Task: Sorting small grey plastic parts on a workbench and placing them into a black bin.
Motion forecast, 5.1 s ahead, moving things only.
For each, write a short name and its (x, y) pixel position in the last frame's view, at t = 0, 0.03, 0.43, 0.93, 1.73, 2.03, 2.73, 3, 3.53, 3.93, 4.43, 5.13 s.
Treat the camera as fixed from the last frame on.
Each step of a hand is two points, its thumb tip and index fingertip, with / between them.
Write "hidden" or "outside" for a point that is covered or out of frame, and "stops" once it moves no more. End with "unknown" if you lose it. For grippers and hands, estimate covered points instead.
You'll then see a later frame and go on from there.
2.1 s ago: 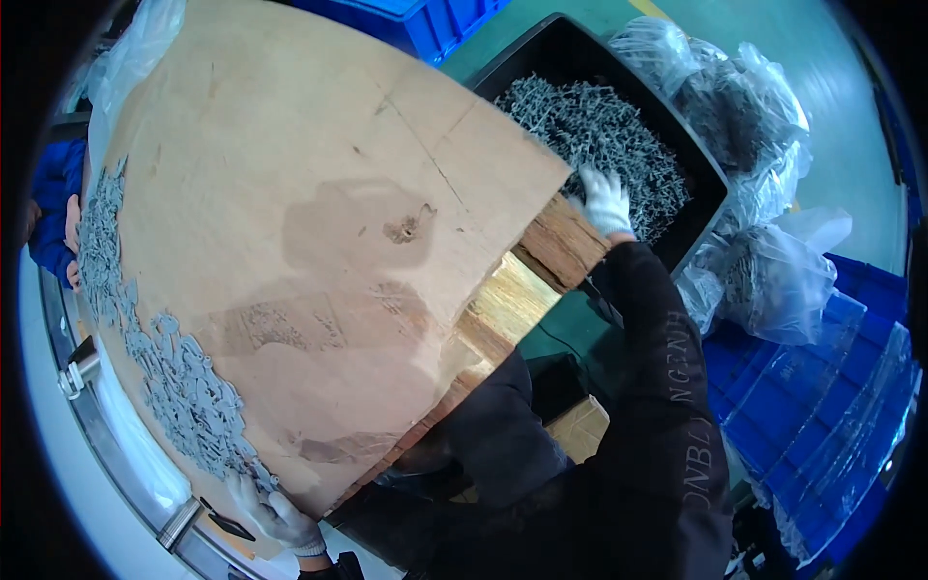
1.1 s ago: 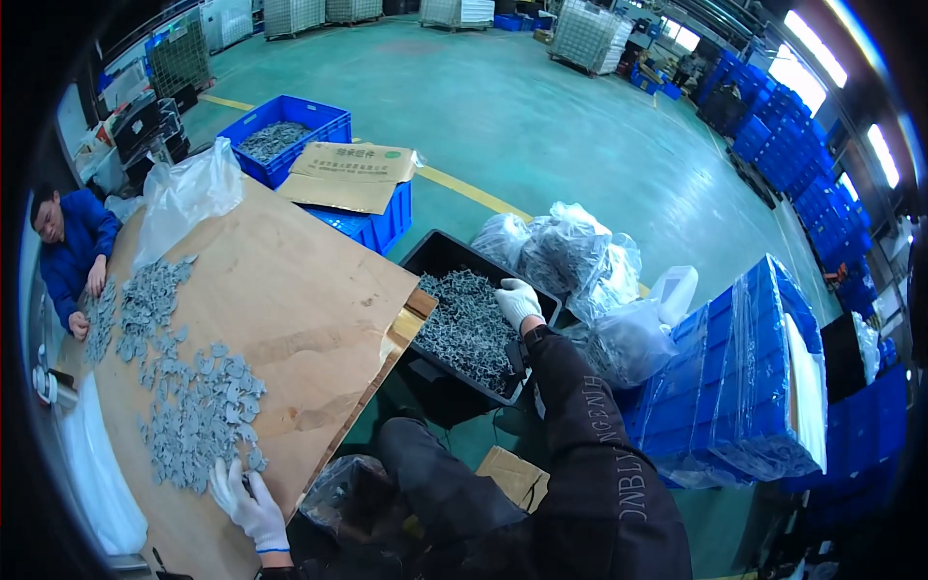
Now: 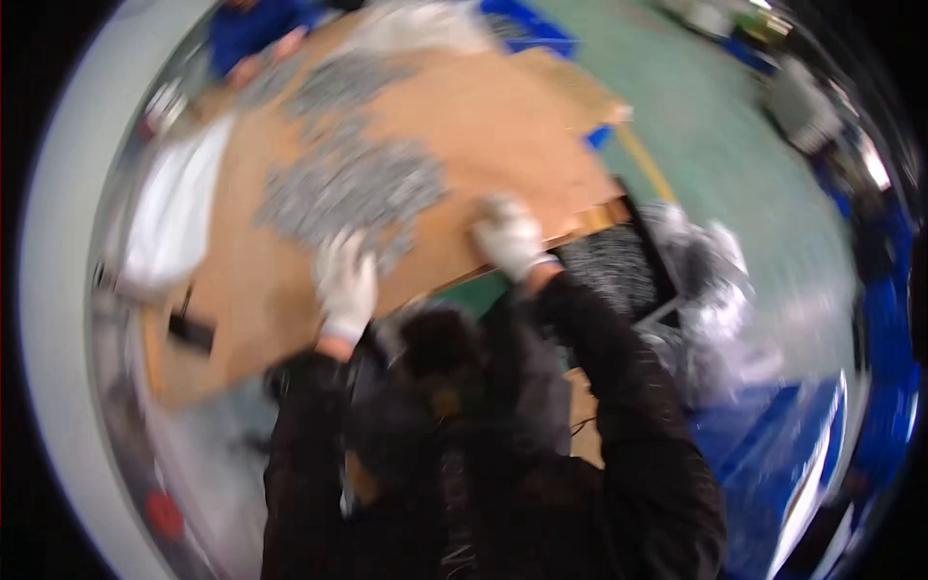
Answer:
pile of grey plastic parts: (352, 191) (352, 191) (326, 203) (339, 196) (333, 195) (328, 194) (325, 201) (326, 198) (326, 199) (337, 194) stops
bunch of grey plastic parts: hidden hidden hidden hidden hidden hidden hidden hidden hidden (368, 266) (380, 263) (396, 311)
left hand: (362, 262)/(355, 238) (360, 258)/(354, 235) (351, 267)/(348, 249) (352, 234)/(340, 211) (370, 246)/(358, 216) (336, 257)/(325, 236) (288, 281)/(285, 262) (315, 264)/(306, 245) (351, 263)/(342, 240) (324, 294)/(313, 266) (334, 278)/(335, 242) (377, 326)/(388, 303)
right hand: (476, 225)/(478, 200) (484, 222)/(485, 200) (449, 224)/(447, 194) (429, 198)/(427, 178) (419, 207)/(419, 195) (417, 223)/(412, 213) (440, 205)/(430, 200) (439, 205)/(430, 200) (428, 207)/(422, 197) (418, 239)/(408, 208) (432, 237)/(404, 208) (436, 306)/(406, 289)

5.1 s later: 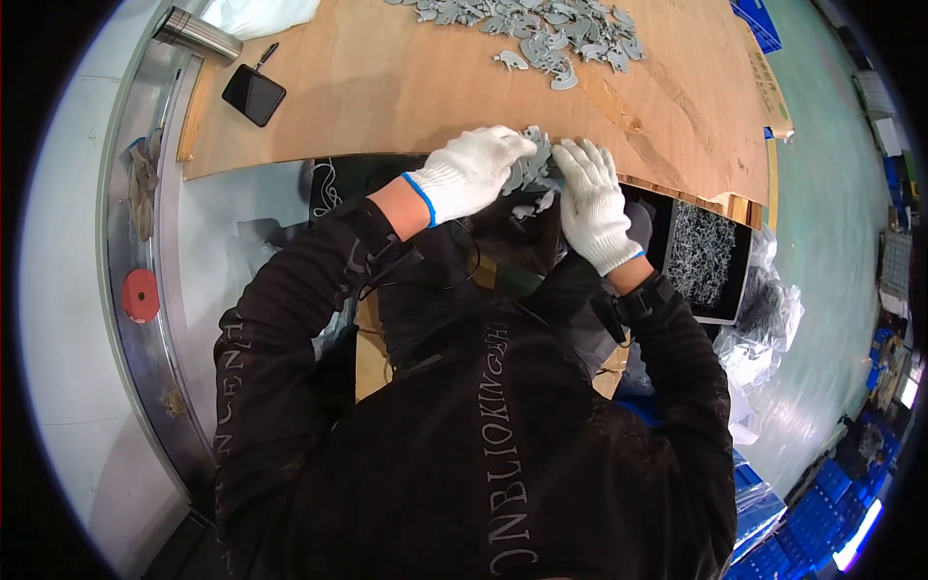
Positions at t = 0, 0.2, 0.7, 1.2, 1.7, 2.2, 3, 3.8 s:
pile of grey plastic parts: (536, 23) (536, 23) (536, 23) (538, 21) (549, 27) (545, 25) (562, 18) (562, 18)
bunch of grey plastic parts: (531, 162) (520, 193) hidden hidden hidden hidden hidden hidden
small grey plastic scrap: hidden hidden hidden hidden hidden (590, 71) (718, 116) hidden
left hand: (502, 165)/(526, 150) (501, 176)/(522, 167) (441, 63)/(433, 31) (508, 21)/outside (516, 56)/(521, 29) (524, 66)/(523, 42) (510, 45)/(510, 33) (519, 55)/(539, 29)
right hand: (573, 185)/(556, 149) (576, 207)/(555, 183) (637, 109)/(653, 87) (577, 51)/(586, 21) (629, 81)/(629, 61) (580, 71)/(590, 63) (715, 128)/(705, 118) (691, 174)/(699, 163)

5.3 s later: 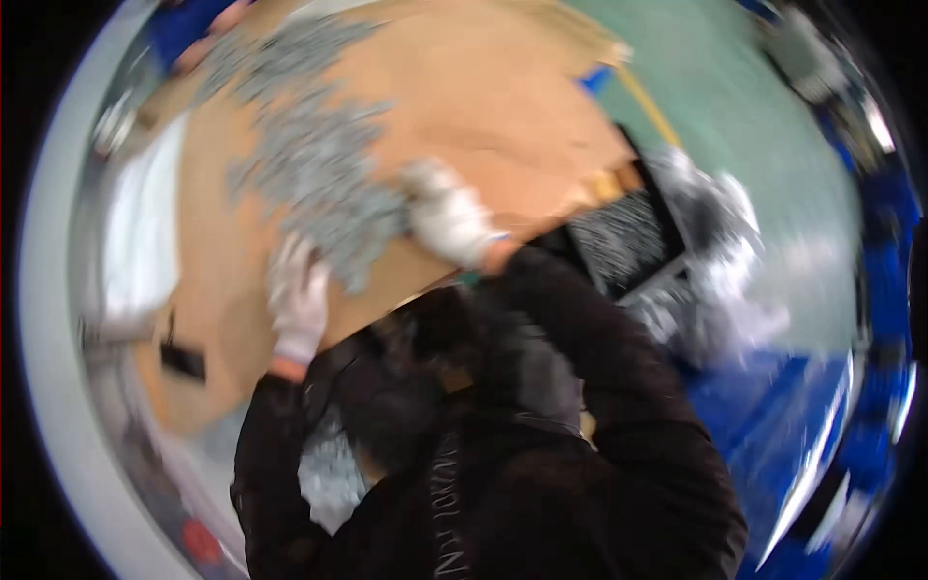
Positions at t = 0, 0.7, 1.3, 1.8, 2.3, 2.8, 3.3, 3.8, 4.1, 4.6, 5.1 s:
pile of grey plastic parts: (322, 181) (321, 194) (317, 188) (308, 169) (304, 157) (304, 157) (304, 157) (301, 156) (304, 162) (316, 163) (310, 152)
bunch of grey plastic parts: hidden hidden hidden (360, 242) (362, 263) (395, 311) hidden hidden hidden hidden hidden
left hand: (319, 268)/(308, 242) (348, 266)/(333, 234) (295, 273)/(286, 244) (291, 251)/(283, 215) (330, 270)/(329, 236) (377, 330)/(386, 301) (359, 308)/(361, 284) (243, 195)/(215, 185) (257, 173)/(235, 154) (289, 104)/(286, 108) (258, 103)/(261, 101)
right hand: (417, 202)/(399, 176) (398, 232)/(379, 216) (456, 195)/(435, 165) (423, 201)/(388, 171) (395, 237)/(359, 210) (429, 294)/(393, 269) (443, 287)/(420, 277) (373, 136)/(383, 95) (364, 146)/(372, 107) (361, 135)/(369, 105) (358, 128)/(366, 102)

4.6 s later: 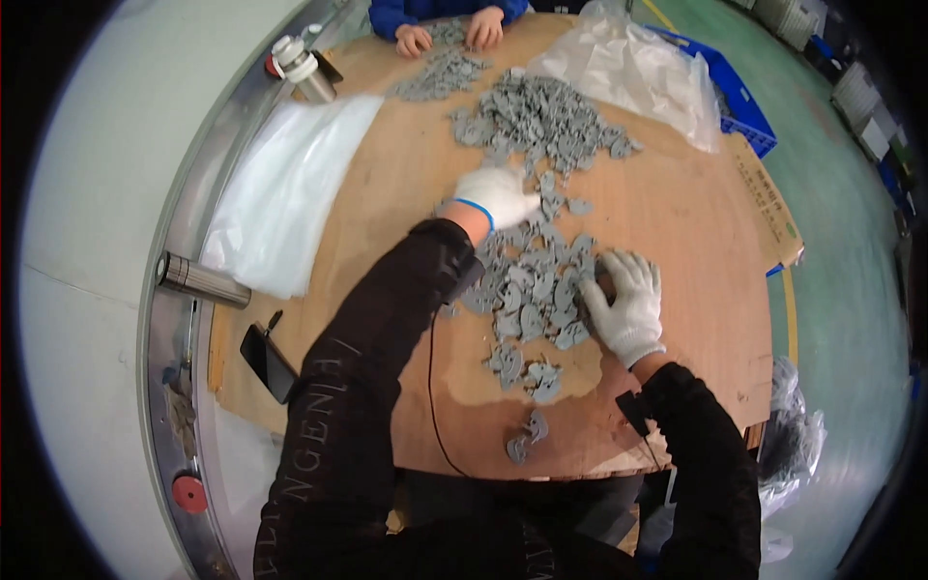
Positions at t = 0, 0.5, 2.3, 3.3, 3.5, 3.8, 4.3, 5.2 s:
left hand: (528, 189)/(519, 186) (500, 175)/(500, 168) (358, 539)/(409, 536) (509, 379)/(518, 350) (550, 391)/(556, 355) (523, 323)/(524, 283) (518, 320)/(524, 281) (552, 302)/(553, 259)
right hand: (589, 286)/(610, 256) (591, 281)/(610, 253) (710, 494)/(704, 484) (719, 461)/(740, 443) (637, 431)/(641, 414) (588, 311)/(593, 290) (600, 278)/(621, 249) (576, 324)/(580, 287)

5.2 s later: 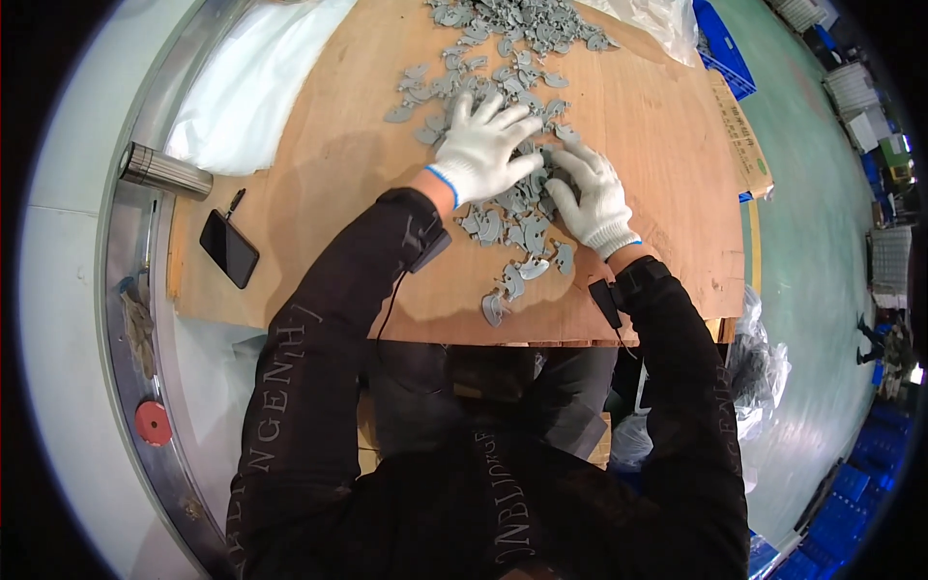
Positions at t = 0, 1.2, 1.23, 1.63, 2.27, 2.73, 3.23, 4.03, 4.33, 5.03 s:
pile of grey plastic parts: (500, 130) (480, 143) (481, 143) (481, 186) (481, 186) (481, 186) (481, 186) (481, 186) (481, 186) (483, 117)
bunch of grey plastic parts: hidden hidden hidden (519, 265) (527, 270) (519, 282) (508, 286) (512, 362) hidden hidden
left hand: (529, 163)/(530, 124) (501, 237)/(509, 192) (496, 241)/(503, 195) (461, 289)/(466, 242) (491, 298)/(498, 253) (467, 308)/(472, 271) (479, 295)/(486, 254) (487, 359)/(513, 348) (490, 287)/(502, 263) (455, 196)/(453, 160)
right hand: (552, 185)/(557, 150) (557, 195)/(569, 162) (558, 201)/(569, 169) (555, 286)/(578, 247) (554, 236)/(553, 197) (580, 304)/(581, 266) (547, 268)/(556, 226) (521, 386)/(523, 353) (551, 305)/(542, 281) (571, 151)/(571, 127)

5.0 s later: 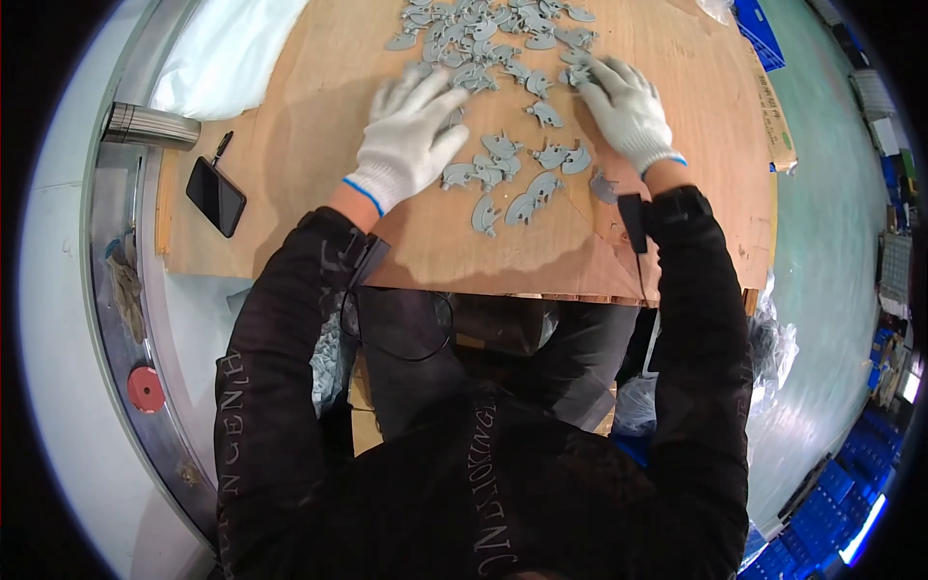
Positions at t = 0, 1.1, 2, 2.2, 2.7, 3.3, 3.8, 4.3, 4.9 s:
pile of grey plastic parts: (490, 41) (485, 40) (485, 40) (485, 40) (485, 40) (485, 40) (485, 40) (475, 36) (495, 125)
bunch of grey plastic parts: (519, 181) (504, 182) (500, 253) (512, 293) hidden hidden hidden hidden hidden
left hand: (457, 130)/(456, 90) (445, 156)/(448, 119) (490, 262)/(493, 227) (503, 290)/(514, 261) (452, 235)/(466, 212) (459, 209)/(461, 151) (407, 294)/(421, 260) (394, 108)/(398, 74) (456, 133)/(455, 93)
right hand: (589, 87)/(589, 62) (554, 155)/(548, 116) (498, 281)/(515, 228) (505, 308)/(525, 264) (576, 285)/(588, 254) (605, 88)/(627, 65) (604, 82)/(624, 60) (542, 28)/(571, 2) (554, 165)/(570, 102)

